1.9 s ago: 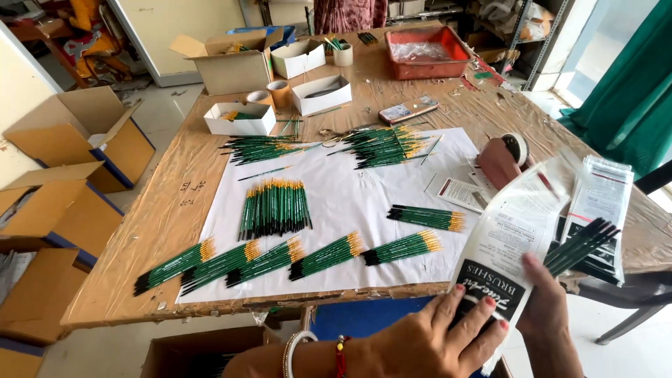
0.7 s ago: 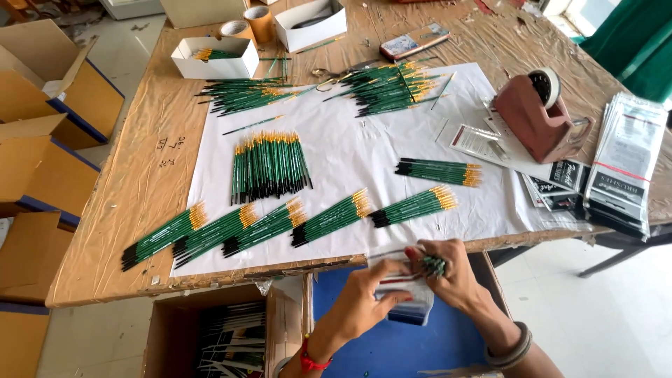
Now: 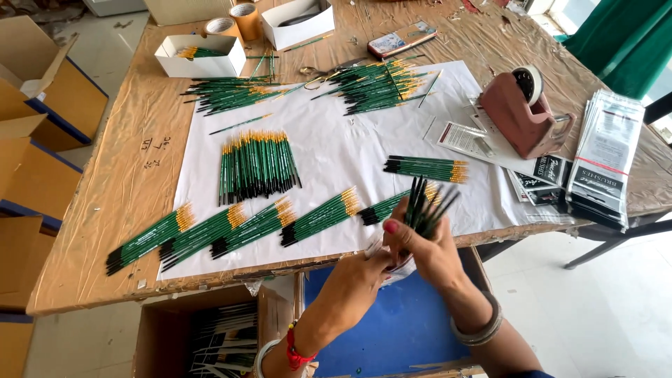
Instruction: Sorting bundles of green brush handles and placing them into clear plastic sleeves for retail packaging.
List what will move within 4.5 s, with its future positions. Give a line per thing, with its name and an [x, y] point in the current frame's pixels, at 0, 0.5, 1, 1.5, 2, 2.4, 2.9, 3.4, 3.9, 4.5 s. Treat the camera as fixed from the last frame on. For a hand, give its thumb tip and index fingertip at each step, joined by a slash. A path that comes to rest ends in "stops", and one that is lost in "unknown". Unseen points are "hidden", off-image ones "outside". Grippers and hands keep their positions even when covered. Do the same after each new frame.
bundle of green brushes: [384, 209] [384, 209] [384, 209] [384, 209] [384, 209] [403, 215] [469, 207] [400, 231] [396, 287] [393, 337]
stack of clear printed plastic sleeves: [395, 265] [389, 251] [356, 279] [355, 247] [374, 302] [369, 293] [389, 262] [389, 243] [386, 247] [364, 231]
clear printed brush sleeve: hidden hidden [387, 281] [402, 302] stops
clear printed brush sleeve: hidden hidden hidden hidden hidden hidden hidden hidden [398, 264] [396, 341]
left hand: [387, 271]/[394, 262] [384, 265]/[383, 261] [346, 260]/[318, 228] [364, 264]/[362, 242] [379, 330]/[376, 319] [377, 322]/[373, 309] [391, 284]/[394, 262] [392, 270]/[387, 258] [389, 266]/[379, 263] [371, 255]/[378, 228]
right hand: [393, 222]/[405, 235] [417, 271]/[422, 228] [398, 286]/[388, 286] [400, 286]/[390, 268] [399, 249]/[391, 231] [402, 230]/[398, 220] [464, 207]/[454, 234] [409, 201]/[400, 206] [391, 295]/[393, 268] [394, 281]/[389, 242]

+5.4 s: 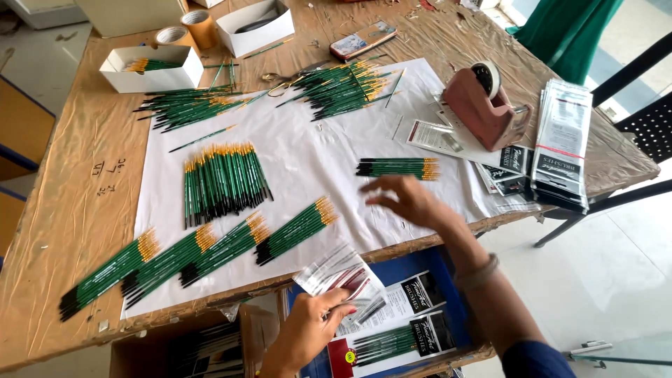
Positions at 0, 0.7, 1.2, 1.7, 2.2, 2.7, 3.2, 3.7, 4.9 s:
bundle of green brushes: [397, 168] [442, 170] [461, 291] hidden hidden hidden hidden hidden hidden
bundle of green brushes: [295, 231] [295, 231] [295, 231] [295, 231] [295, 231] [295, 231] [295, 231] [295, 231] [439, 250]
stack of clear printed plastic sleeves: [341, 283] [349, 250] [353, 233] [358, 258] [346, 241] [313, 251] [354, 265] [368, 318] [356, 229]
clear printed brush sleeve: hidden hidden hidden [377, 284] [376, 284] [378, 352] stops
right hand: [372, 208]/[365, 199] [399, 181]/[409, 186] [409, 264]/[409, 275] [372, 255]/[369, 239] [379, 298]/[371, 275] [392, 298]/[382, 269] [371, 238]/[365, 244] [338, 256]/[324, 246] [414, 246]/[402, 252]

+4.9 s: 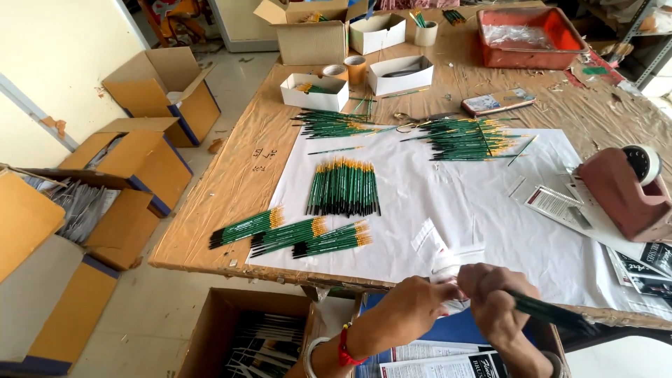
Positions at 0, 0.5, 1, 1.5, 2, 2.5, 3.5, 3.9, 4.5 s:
bundle of green brushes: [332, 242] [332, 242] [332, 242] [332, 242] [332, 242] [332, 242] [335, 257] [502, 249] [437, 258]
stack of clear printed plastic sleeves: [446, 268] [445, 281] [417, 272] [410, 271] [398, 325] [394, 316] [401, 328] [402, 280] [410, 278]
clear printed brush sleeve: hidden [449, 304] [444, 310] [442, 376] stops
left hand: [447, 312]/[459, 293] [453, 309]/[449, 297] [425, 301]/[418, 280] [418, 301]/[426, 271] [405, 299]/[399, 274] [409, 353]/[409, 336] [403, 372]/[410, 360] [409, 319]/[415, 294] [420, 299]/[418, 285]
right hand: [507, 292]/[489, 300] [473, 264]/[467, 262] [449, 331]/[444, 323] [449, 325]/[450, 292] [418, 320]/[413, 312] [410, 298]/[422, 316] [357, 259]/[353, 255] [497, 249]/[487, 275] [467, 227]/[440, 240]

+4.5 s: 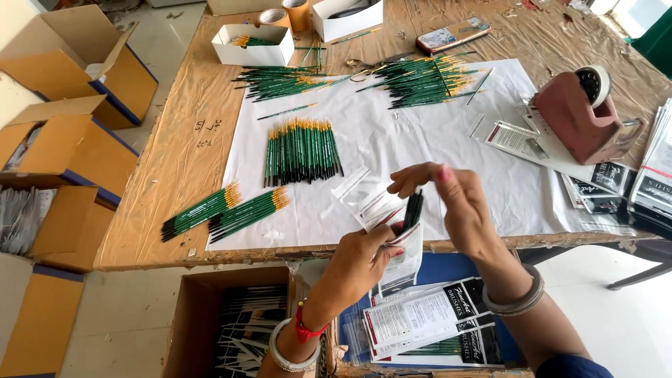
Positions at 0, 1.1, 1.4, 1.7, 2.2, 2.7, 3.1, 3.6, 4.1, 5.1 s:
bundle of green brushes: [249, 212] [249, 212] [249, 212] [249, 212] [245, 202] [353, 157] [428, 174] [372, 200] hidden hidden
stack of clear printed plastic sleeves: [386, 231] [369, 213] [363, 227] [334, 255] [329, 258] [325, 248] [342, 222] [359, 225] [368, 223] [356, 237]
clear printed brush sleeve: [399, 252] [414, 316] stops
clear printed brush sleeve: hidden hidden hidden hidden hidden hidden hidden [385, 249] [393, 245] [424, 343]
left hand: [398, 250]/[395, 237] [385, 234]/[384, 212] [374, 241]/[368, 218] [356, 276]/[351, 262] [341, 278]/[343, 269] [339, 266]/[340, 261] [354, 252]/[354, 225] [373, 251]/[370, 231] [372, 240]/[363, 232] [369, 275]/[366, 257]
right hand: [441, 172]/[413, 189] [396, 236]/[389, 202] [378, 210]/[372, 217] [346, 229]/[347, 241] [260, 212]/[252, 186] [338, 178]/[344, 175] [425, 164]/[421, 200] [362, 179]/[361, 185] [390, 272]/[391, 247] [373, 214]/[384, 237]

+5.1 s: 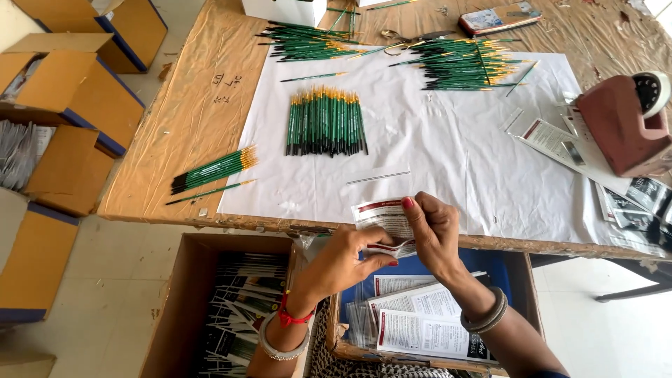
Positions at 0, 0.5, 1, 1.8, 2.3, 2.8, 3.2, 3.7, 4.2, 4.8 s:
bundle of green brushes: [214, 170] [214, 170] [223, 170] [571, 212] [496, 209] hidden hidden hidden hidden hidden
stack of clear printed plastic sleeves: [385, 223] [360, 246] [354, 252] [425, 204] [427, 185] [423, 179] [378, 191] hidden hidden hidden
clear printed brush sleeve: hidden hidden hidden hidden [444, 244] [453, 234] [474, 296] [406, 277] [456, 269] [407, 255]
left hand: [397, 264]/[396, 244] [374, 278]/[377, 268] [370, 273]/[371, 267] [427, 257]/[433, 237] [442, 239]/[439, 224] [442, 233]/[429, 224] [397, 245]/[415, 219] [390, 214]/[394, 193] [388, 283]/[394, 272] [360, 307]/[370, 277]
right hand: [406, 201]/[414, 225] [246, 196]/[235, 168] [217, 172]/[208, 157] [530, 207]/[496, 231] [493, 185]/[469, 194] [449, 268]/[449, 244] [458, 324]/[444, 288] [437, 282]/[428, 274] [426, 276]/[411, 265] [441, 245]/[437, 237]

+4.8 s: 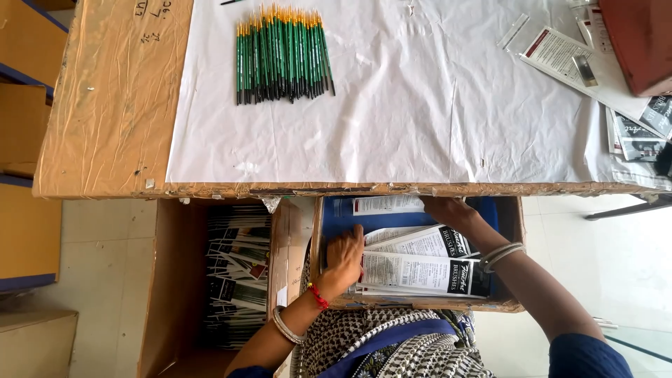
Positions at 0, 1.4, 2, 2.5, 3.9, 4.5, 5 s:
thick bunch of green brushes: hidden hidden hidden hidden hidden [365, 51] [363, 74]
left hand: [348, 260]/[357, 229] [276, 58]/[268, 61] [275, 64]/[267, 68] [271, 64]/[263, 64] [234, 43]/[213, 56] [249, 32]/[250, 47] [256, 5]/[280, 1]
right hand: [430, 192]/[425, 184] [305, 55]/[312, 46] [331, 88]/[338, 77] [401, 210]/[395, 200] [315, 59]/[322, 53] [346, 39]/[366, 42] [348, 75]/[343, 70]

